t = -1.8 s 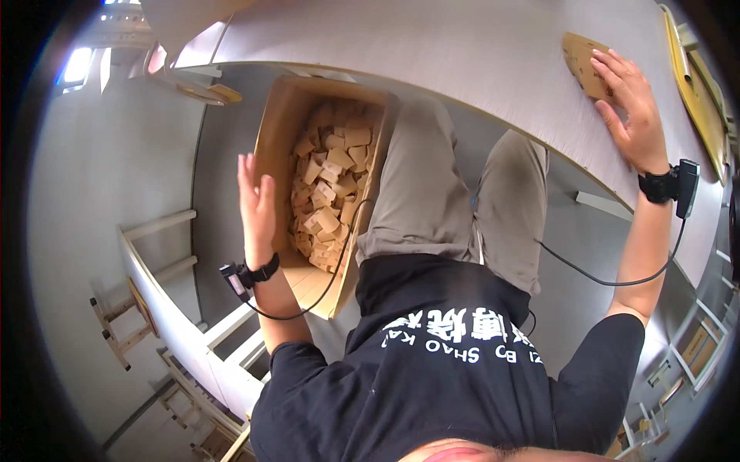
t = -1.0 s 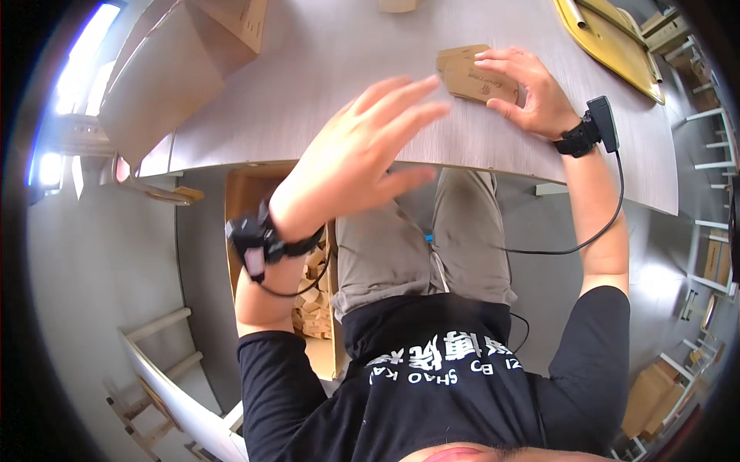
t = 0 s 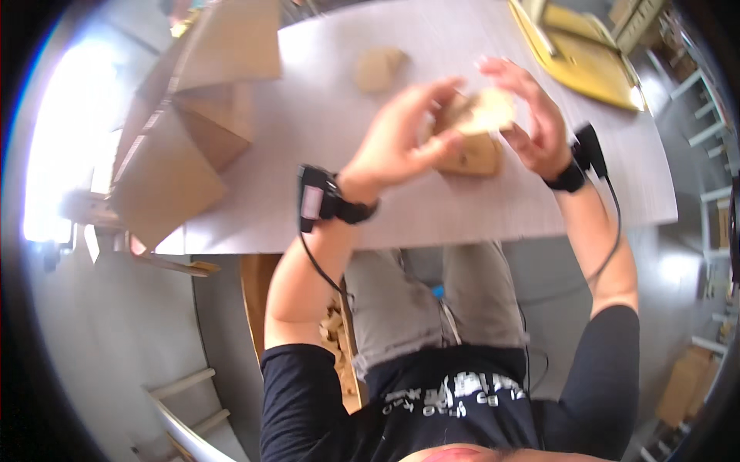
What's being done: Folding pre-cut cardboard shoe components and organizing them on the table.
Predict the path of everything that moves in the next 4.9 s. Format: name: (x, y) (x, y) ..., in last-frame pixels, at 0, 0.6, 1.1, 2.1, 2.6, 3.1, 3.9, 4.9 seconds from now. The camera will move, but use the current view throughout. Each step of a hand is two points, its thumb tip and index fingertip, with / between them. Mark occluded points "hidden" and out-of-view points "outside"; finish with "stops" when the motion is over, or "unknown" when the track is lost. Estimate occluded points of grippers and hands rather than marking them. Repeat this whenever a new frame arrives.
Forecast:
brown cardboard shoe insert: (480, 112) (499, 135) (495, 124) (480, 151) (465, 119) (487, 136) (484, 125) (484, 138)
left hand: (457, 139)/(457, 83) (501, 166)/(514, 167) (499, 146)/(506, 127) (492, 170)/(504, 155) (476, 129)/(479, 126) (495, 167)/(493, 127) (502, 163)/(499, 98) (492, 162)/(500, 136)
right hand: (506, 123)/(494, 86) (508, 127)/(506, 130) (495, 120)/(510, 106) (500, 133)/(499, 132) (524, 84)/(446, 67) (501, 114)/(452, 90) (526, 98)/(507, 50) (501, 131)/(498, 113)

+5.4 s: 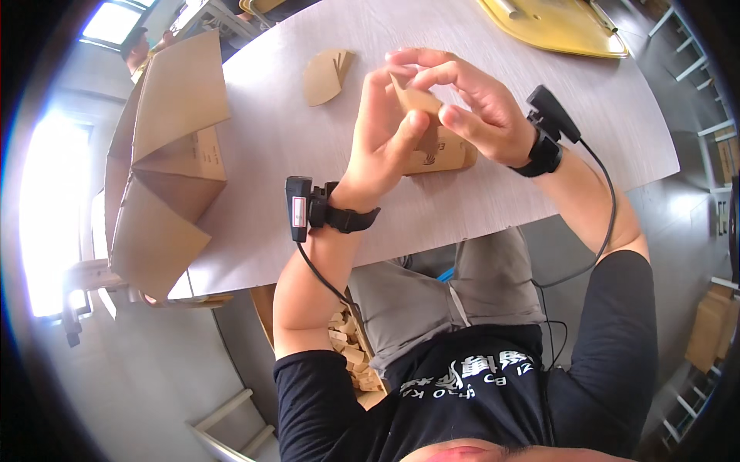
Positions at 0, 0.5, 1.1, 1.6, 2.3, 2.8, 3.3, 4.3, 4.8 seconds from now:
brown cardboard shoe insert: (437, 148) (437, 148) (437, 148) (437, 148) (437, 148) (423, 140) (438, 119) (431, 137) (400, 131)
left hand: (427, 114)/(411, 72) (413, 88)/(408, 72) (427, 106)/(435, 71) (443, 111)/(454, 86) (288, 333)/(265, 311) (363, 323)/(349, 262) (422, 134)/(424, 79) (436, 161)/(446, 111) (429, 149)/(429, 115)
right hand: (436, 113)/(414, 98) (438, 75)/(412, 83) (433, 90)/(412, 56) (418, 115)/(409, 111) (433, 168)/(400, 105) (446, 152)/(390, 116) (431, 142)/(418, 99) (453, 118)/(447, 107) unknown

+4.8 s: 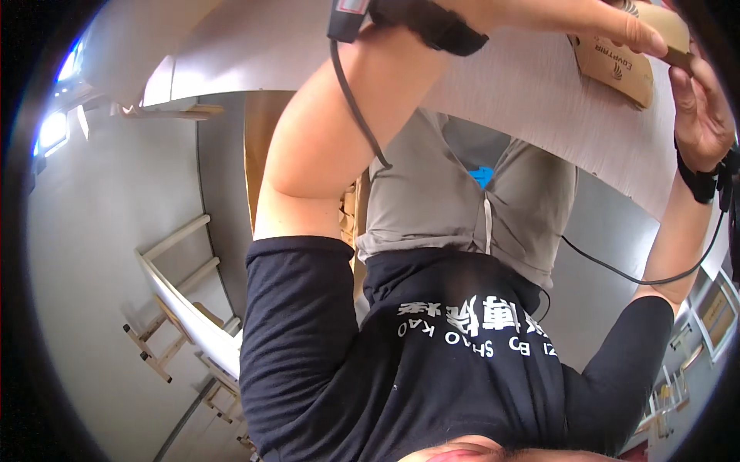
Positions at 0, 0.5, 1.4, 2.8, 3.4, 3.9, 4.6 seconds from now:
brown cardboard shoe insert: (657, 30) (664, 54) (687, 70) (686, 70) (717, 143) (536, 102) (516, 101)
left hand: (687, 83)/(662, 43) (693, 69)/(683, 61) (617, 103)/(610, 20) (633, 108)/(638, 48) (642, 169)/(669, 108) (509, 82)/(504, 57) (481, 43)/outside

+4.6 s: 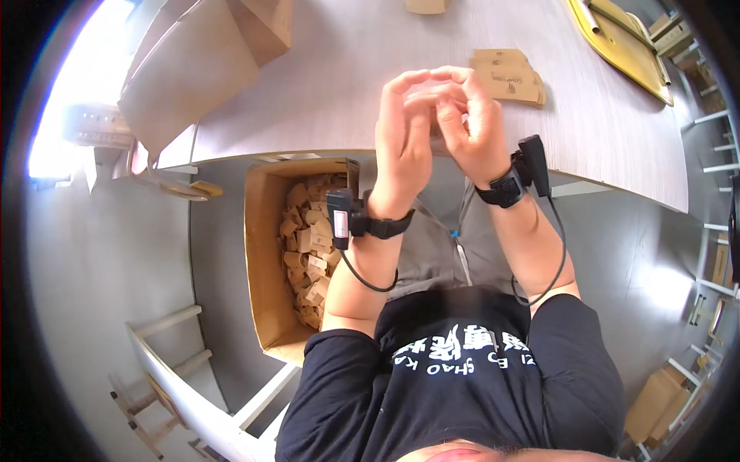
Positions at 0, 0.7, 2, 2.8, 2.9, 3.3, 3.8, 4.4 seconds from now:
brown cardboard shoe insert: (437, 121) (406, 147) hidden hidden hidden hidden hidden hidden
brown cardboard shoe insert: (506, 77) (506, 77) (507, 72) (507, 66) (505, 53) (557, 53) (536, 55) (529, 58)
left hand: (418, 103)/(418, 73) (435, 148)/(438, 117) (500, 100)/(499, 47) (493, 83)/(493, 33) (489, 67)/(478, 21) (546, 64)/(545, 38) (534, 82)/(528, 73) (536, 80)/(526, 58)
right hand: (439, 99)/(433, 74) (414, 141)/(400, 125) (529, 102)/(510, 57) (532, 86)/(521, 41) (541, 74)/(531, 29) (566, 60)/(562, 44) (537, 59)/(542, 52) (537, 59)/(547, 52)

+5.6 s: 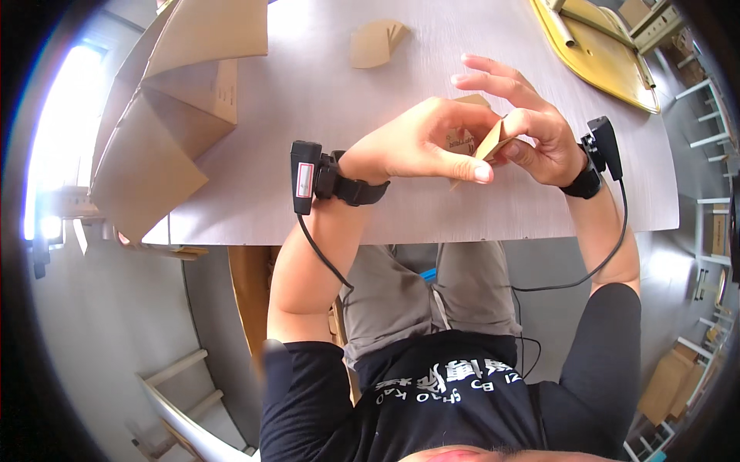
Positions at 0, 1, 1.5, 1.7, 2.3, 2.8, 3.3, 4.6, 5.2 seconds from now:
brown cardboard shoe insert: (490, 141) (503, 125) (499, 125) (496, 129) (494, 121) (488, 138) (403, 176) (377, 205) (268, 326)
left hand: (492, 188)/(500, 152) (500, 168)/(502, 106) (501, 160)/(505, 96) (506, 167)/(507, 96) (508, 166)/(507, 100) (505, 145)/(507, 110) (388, 169)/(390, 161) (396, 209)/(399, 173) (260, 349)/(213, 339)
right hand: (502, 157)/(500, 143) (547, 121)/(483, 60) (501, 114)/(479, 73) (522, 109)/(496, 67) (505, 141)/(505, 124) (513, 152)/(498, 136) (417, 156)/(401, 159) (362, 241)/(352, 224) (500, 145)/(482, 104)

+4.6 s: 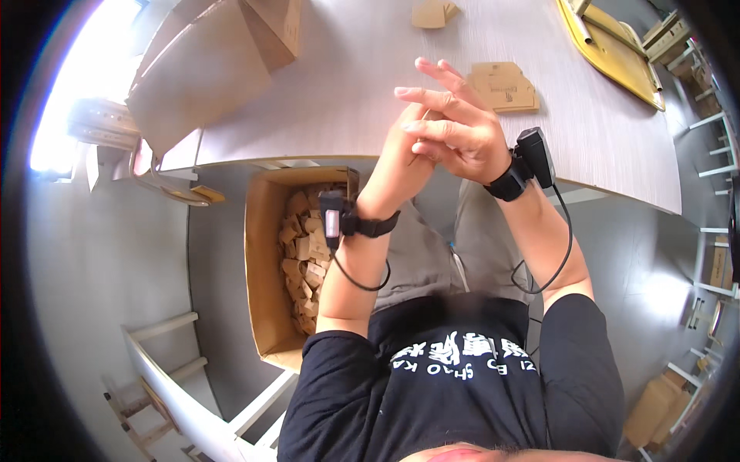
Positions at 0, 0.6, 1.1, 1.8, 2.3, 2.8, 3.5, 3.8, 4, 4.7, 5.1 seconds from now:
brown cardboard shoe insert: (430, 122) (283, 259) hidden hidden hidden hidden hidden hidden hidden hidden hidden
brown cardboard shoe insert: (503, 88) (503, 88) (502, 86) (505, 88) (513, 84) (541, 64) (529, 70) (538, 77) (538, 65) (549, 76) (533, 59)
left hand: (442, 137)/(451, 102) (270, 281)/(219, 267) (245, 303)/(224, 228) (427, 222)/(403, 154) (492, 87)/(507, 70) (547, 73)/(544, 84) (542, 90)/(531, 57) (541, 107)/(541, 83) (543, 104)/(543, 90) (551, 116)/(552, 68) (534, 67)/(528, 52)
right hand: (415, 147)/(411, 128) (527, 110)/(515, 73) (531, 109)/(514, 65) (530, 107)/(522, 61) (529, 95)/(526, 78) (543, 57)/(539, 56) (540, 79)/(551, 72) (539, 85)/(540, 77) (561, 92)/(543, 63) (586, 61)/(526, 27) (547, 64)/(545, 53)

